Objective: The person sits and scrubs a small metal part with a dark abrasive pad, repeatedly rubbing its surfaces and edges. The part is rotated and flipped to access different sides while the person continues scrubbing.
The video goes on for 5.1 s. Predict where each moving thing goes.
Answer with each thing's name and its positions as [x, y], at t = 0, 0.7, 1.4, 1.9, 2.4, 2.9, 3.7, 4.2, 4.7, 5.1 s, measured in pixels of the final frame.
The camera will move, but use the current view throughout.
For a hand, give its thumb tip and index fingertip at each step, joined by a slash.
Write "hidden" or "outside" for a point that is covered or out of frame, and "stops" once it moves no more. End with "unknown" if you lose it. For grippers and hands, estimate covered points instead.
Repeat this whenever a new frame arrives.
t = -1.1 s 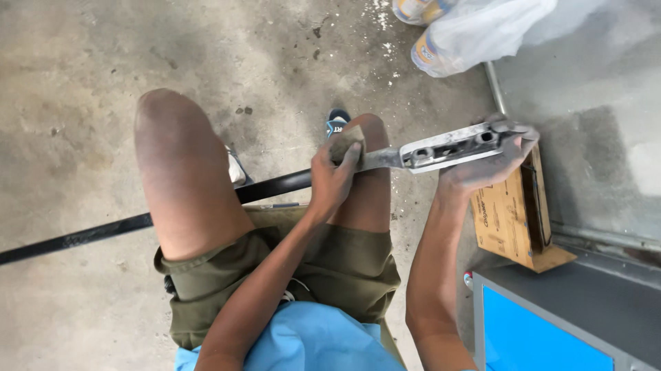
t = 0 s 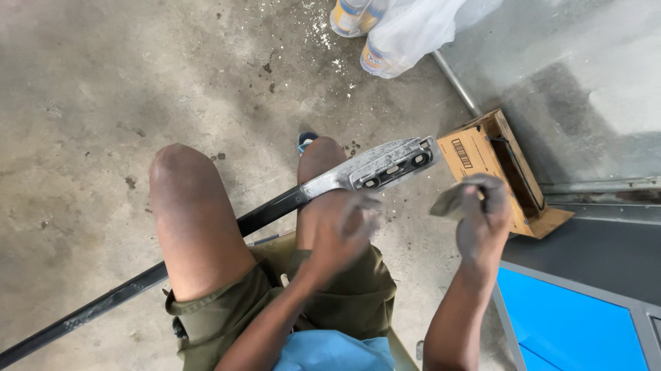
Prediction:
long black rail with gray metal end: [380, 167] [392, 170] [354, 164] [351, 158] [367, 166] [373, 166] [376, 167] [376, 164] [379, 162] [381, 161]
dark abrasive pad: [450, 200] [383, 203] [409, 174] [381, 178] [417, 175] [419, 175] [426, 170] [428, 170] [379, 194] [411, 176]
left hand: [376, 213]/[371, 193] [388, 146]/[388, 155] [340, 143]/[345, 140] [337, 182]/[351, 145] [338, 189]/[356, 146] [340, 191]/[355, 145] [350, 189]/[365, 143] [347, 188]/[365, 142] [354, 185]/[370, 137] [358, 182]/[370, 139]
right hand: [462, 185]/[457, 180] [380, 194]/[399, 188] [391, 171]/[409, 172] [369, 173]/[391, 165] [388, 173]/[399, 176] [395, 172]/[401, 175] [407, 171]/[414, 174] [404, 168]/[411, 173] [368, 184]/[377, 179] [388, 174]/[390, 177]

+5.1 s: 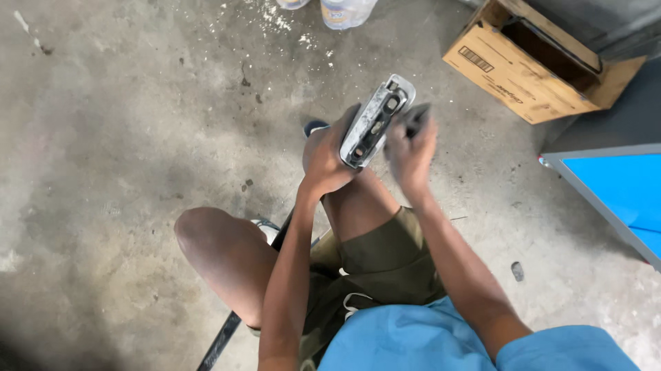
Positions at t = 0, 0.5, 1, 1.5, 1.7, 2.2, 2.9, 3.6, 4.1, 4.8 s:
dark abrasive pad: [415, 121] [414, 127] [433, 107] [427, 107] [428, 102] [394, 57] [421, 88] [425, 86] [408, 74] [424, 86]
left hand: [365, 153]/[355, 106] [363, 157]/[352, 105] [357, 160]/[353, 105] [357, 157]/[348, 102] [357, 156]/[350, 101] [359, 157]/[351, 99] [360, 161]/[347, 103] [359, 158]/[348, 104] [361, 157]/[346, 103] [356, 152]/[342, 93]
right hand: [391, 130]/[395, 132] [402, 117]/[408, 117] [412, 93]/[425, 101] [407, 101]/[424, 106] [409, 93]/[426, 98] [374, 68]/[396, 59] [399, 85]/[412, 83] [398, 86]/[413, 85] [386, 82]/[400, 75] [396, 80]/[409, 82]

